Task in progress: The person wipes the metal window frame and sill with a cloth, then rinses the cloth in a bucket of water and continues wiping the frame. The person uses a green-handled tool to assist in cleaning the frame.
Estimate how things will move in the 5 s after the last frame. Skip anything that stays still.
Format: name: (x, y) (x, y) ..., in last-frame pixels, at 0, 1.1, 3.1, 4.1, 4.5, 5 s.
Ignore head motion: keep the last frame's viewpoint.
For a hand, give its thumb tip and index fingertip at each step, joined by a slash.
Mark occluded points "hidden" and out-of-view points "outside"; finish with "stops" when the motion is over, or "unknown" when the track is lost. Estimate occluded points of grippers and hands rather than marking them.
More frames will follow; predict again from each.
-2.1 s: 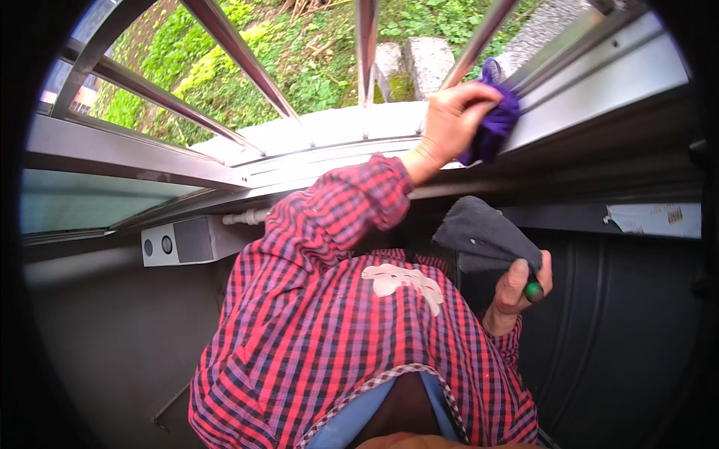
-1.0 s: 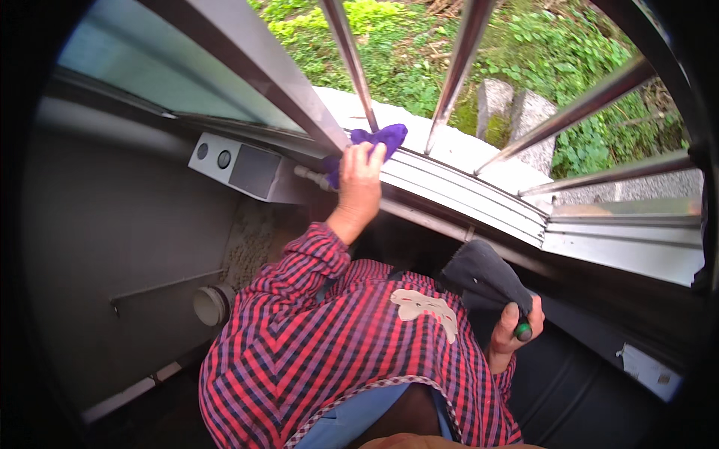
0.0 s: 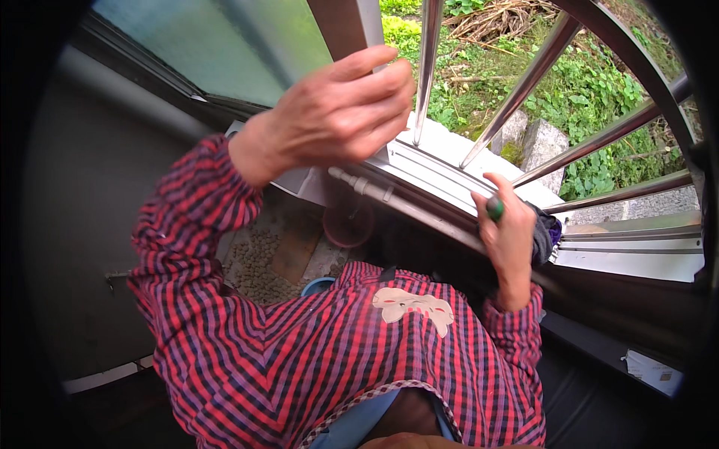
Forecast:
dark grey cloth: (539, 238) (525, 218) (525, 218) (525, 218) (552, 201) (536, 201)
green-handled screwdriver: (494, 209) (382, 149) (564, 290) (522, 247) (587, 237) (558, 221)
sliding frosted window pane: (242, 56) (203, 8) (169, 22) (195, 24) (200, 18) (188, 8)
left hand: (391, 112)/(400, 93) (399, 98)/(375, 88) (359, 42)/(338, 36) (366, 83)/(364, 65) (390, 75)/(371, 73) (402, 75)/(371, 76)
right hand: (472, 200)/(490, 174) (376, 149)/(389, 121) (599, 343)/(582, 322) (521, 240)/(527, 232) (577, 209)/(582, 212) (550, 205)/(557, 208)

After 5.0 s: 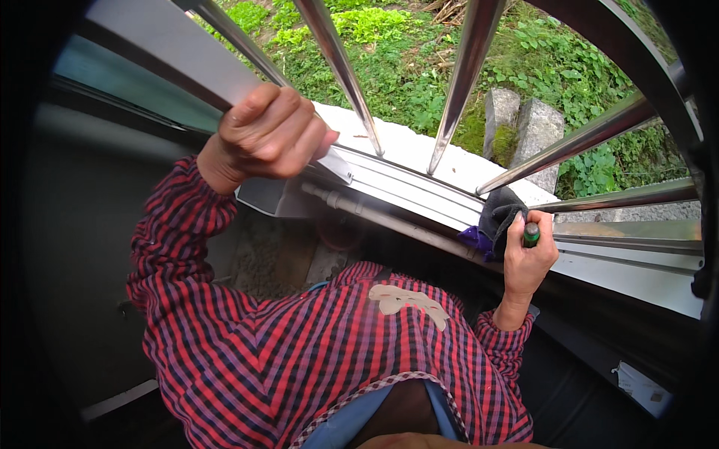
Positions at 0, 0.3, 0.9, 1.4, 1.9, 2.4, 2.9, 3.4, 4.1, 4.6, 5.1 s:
purple cloth: (476, 239) (476, 239) (476, 239) (476, 239) (515, 201) (311, 247) (306, 275) (318, 286) (321, 281) (323, 277) (319, 288)
dark grey cloth: (501, 217) (506, 218) (462, 222) (408, 212) (479, 169) (316, 267) (316, 270) (326, 288) (319, 275) (309, 283) (330, 277)
green-handled screwdriver: (530, 235) (542, 236) (460, 273) (513, 238) (586, 186) (332, 246) (336, 249) (343, 242) (342, 237) stops
sliding frosted window pane: (146, 76) (146, 78) (228, 104) (228, 104) (228, 104) (228, 104) (228, 104) hidden hidden hidden hidden
left hand: (321, 118)/(294, 123) (342, 109)/(313, 126) (453, 248)/(460, 206) (385, 202)/(407, 184) (497, 179)/(482, 135) (333, 267)/(320, 258) (327, 272)/(314, 273) (330, 271)/(323, 272) (330, 268)/(332, 269) (327, 286)/(322, 290) (330, 279)/(331, 280)
right hand: (520, 218)/(527, 220) (531, 215)/(537, 219) (443, 260)/(454, 242) (507, 229)/(515, 218) (581, 165)/(590, 145) (331, 258)/(323, 254) (334, 256)/(332, 256) (342, 251)/(340, 250) (342, 246)/(341, 245) stops

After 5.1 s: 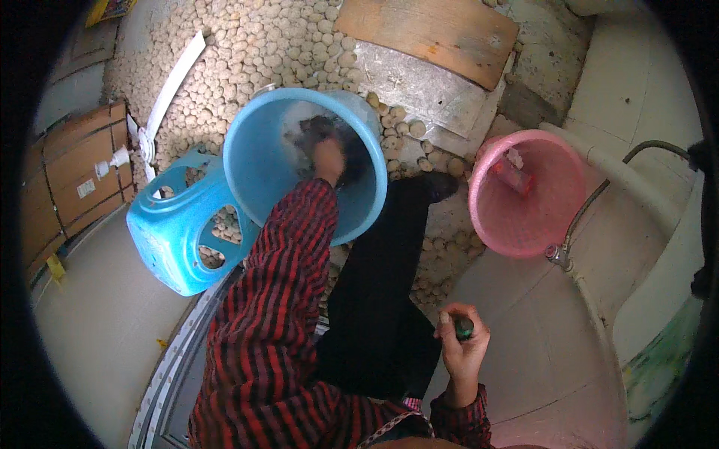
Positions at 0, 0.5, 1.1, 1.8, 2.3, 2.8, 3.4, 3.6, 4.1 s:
purple cloth: (319, 128) (344, 147) (286, 191) (290, 195) (259, 206) (304, 170) (322, 153) (314, 169) (297, 183)
dark grey cloth: (346, 155) (332, 139) (332, 149) (332, 149) (332, 149) (308, 204) (311, 205) (308, 209) (312, 199)
green-handled screwdriver: (463, 328) (442, 320) (298, 230) (284, 226) (272, 248) (318, 191) (353, 202) (340, 187) (311, 151)
left hand: (342, 146)/(341, 146) (334, 152)/(336, 147) (291, 215)/(293, 203) (278, 238)/(277, 228) (220, 236)/(238, 224) (303, 192)/(319, 186) (271, 210)/(306, 202) (274, 213)/(309, 213) (310, 207)/(313, 192)
right hand: (440, 312)/(441, 313) (413, 308)/(420, 296) (294, 240)/(290, 202) (289, 241)/(278, 200) (269, 261)/(258, 231) (287, 198)/(297, 198) (330, 168)/(334, 175) (311, 165)/(303, 159) (292, 166)/(313, 159)

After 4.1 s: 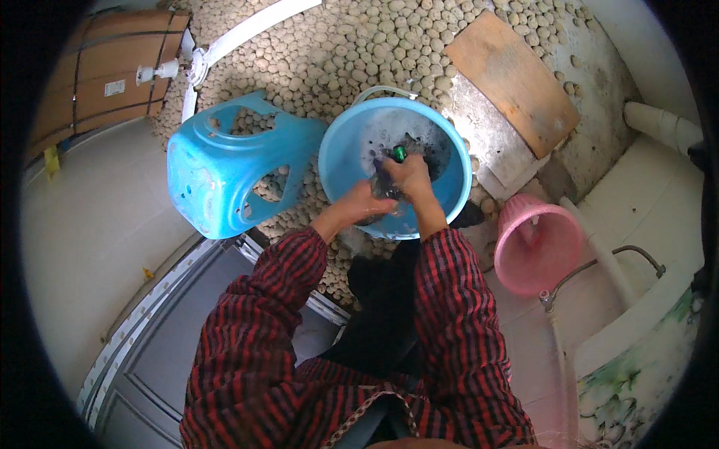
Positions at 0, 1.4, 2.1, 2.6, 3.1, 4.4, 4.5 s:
purple cloth: (382, 177) (387, 197) (383, 192) (379, 187) hidden outside outside
dark grey cloth: (382, 193) (374, 228) (378, 185) (352, 248) outside hidden hidden
green-handled screwdriver: (399, 154) (396, 142) (375, 139) (516, 331) hidden outside outside
left hand: (395, 204)/(392, 189) (383, 201)/(404, 201) (383, 195)/(375, 175) (365, 230)/(370, 211) outside unknown
right hand: (381, 160)/(395, 160) (369, 143)/(378, 160) (370, 146)/(378, 148) (531, 299)/(507, 269) unknown

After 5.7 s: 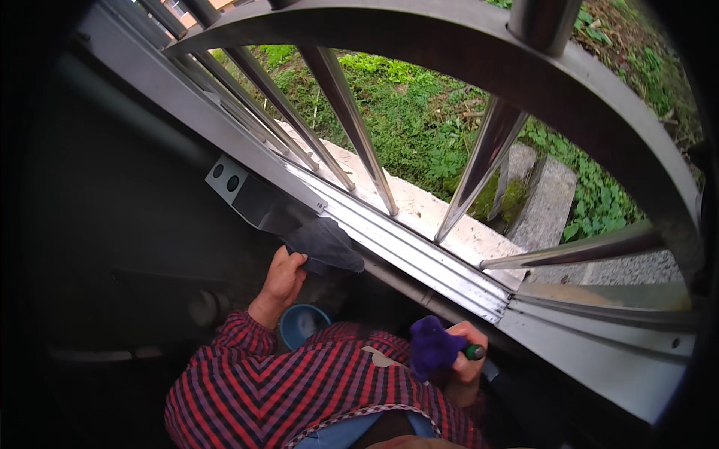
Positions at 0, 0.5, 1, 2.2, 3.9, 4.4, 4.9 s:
purple cloth: (433, 346) (415, 334) (340, 271) (337, 226) (293, 256) (304, 262) (315, 211)
dark grey cloth: (325, 246) (293, 193) (298, 185) (298, 185) (302, 212) (321, 221) (299, 207)
green-handled screwdriver: (473, 351) (463, 334) (375, 274) (405, 251) (374, 199) (376, 181) (362, 184)
sliding frosted window pane: (191, 107) (191, 107) (191, 107) (227, 118) (224, 108) (263, 80) (223, 73)
left hand: (305, 255)/(317, 236) (323, 219)/(307, 197) (365, 308)/(369, 272) (326, 221)/(330, 197) (293, 259)/(292, 242) (303, 260)/(302, 241) (310, 211)/(298, 183)
right hand: (454, 359)/(439, 341) (436, 342)/(419, 324) (345, 275)/(347, 252) (413, 228)/(405, 249) (359, 182)/(373, 204) (362, 167)/(358, 176) (349, 166)/(354, 153)

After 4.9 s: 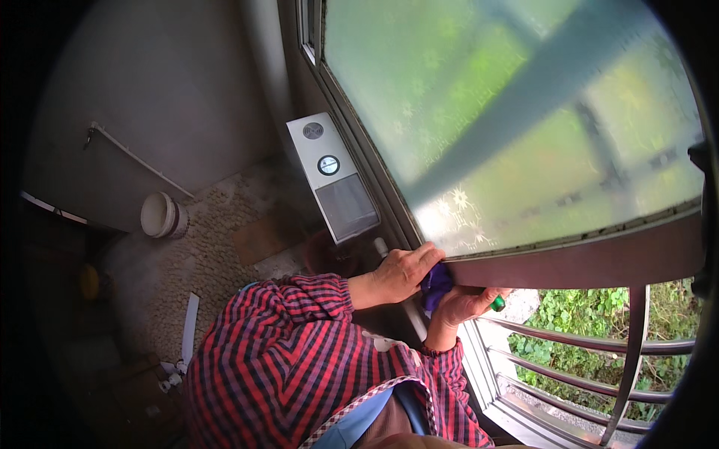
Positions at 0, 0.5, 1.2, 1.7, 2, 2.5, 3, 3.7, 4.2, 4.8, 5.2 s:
purple cloth: (436, 285) (391, 234) (418, 279) (416, 277) (413, 278) (404, 276) (393, 292) (390, 290) (395, 299) (387, 298) (384, 297)
dark grey cloth: (454, 297) (467, 289) (450, 253) (451, 255) (456, 258) (439, 247) (438, 255) (440, 254) (448, 265) (448, 273) (444, 278)
green-handled screwdriver: (495, 302) (478, 263) (481, 308) (482, 303) (488, 317) (473, 280) (476, 284) (477, 278) (461, 310) (452, 327) (433, 329)
sliding frosted window pane: (494, 129) (412, 122) (451, 127) (440, 116) (459, 120) (470, 119) (488, 134) stops
left hand: (422, 275)/(440, 255) (381, 229)/(393, 213) (407, 275)/(425, 260) (405, 281)/(426, 256) (403, 278)/(425, 251) (398, 279)/(420, 254) (383, 291)/(405, 279) (383, 290)/(402, 278) (388, 299)/(406, 287) (382, 299)/(399, 288) (378, 298)/(396, 287)
right hand: (497, 285)/(500, 272) (474, 240)/(467, 246) (488, 291)/(470, 298) (488, 285)/(473, 295) (495, 297)/(477, 306) (475, 256)/(462, 266) (473, 259)/(463, 273) (473, 254)/(464, 269) (449, 286)/(448, 295) (446, 300)/(445, 313) (426, 303)/(429, 316)

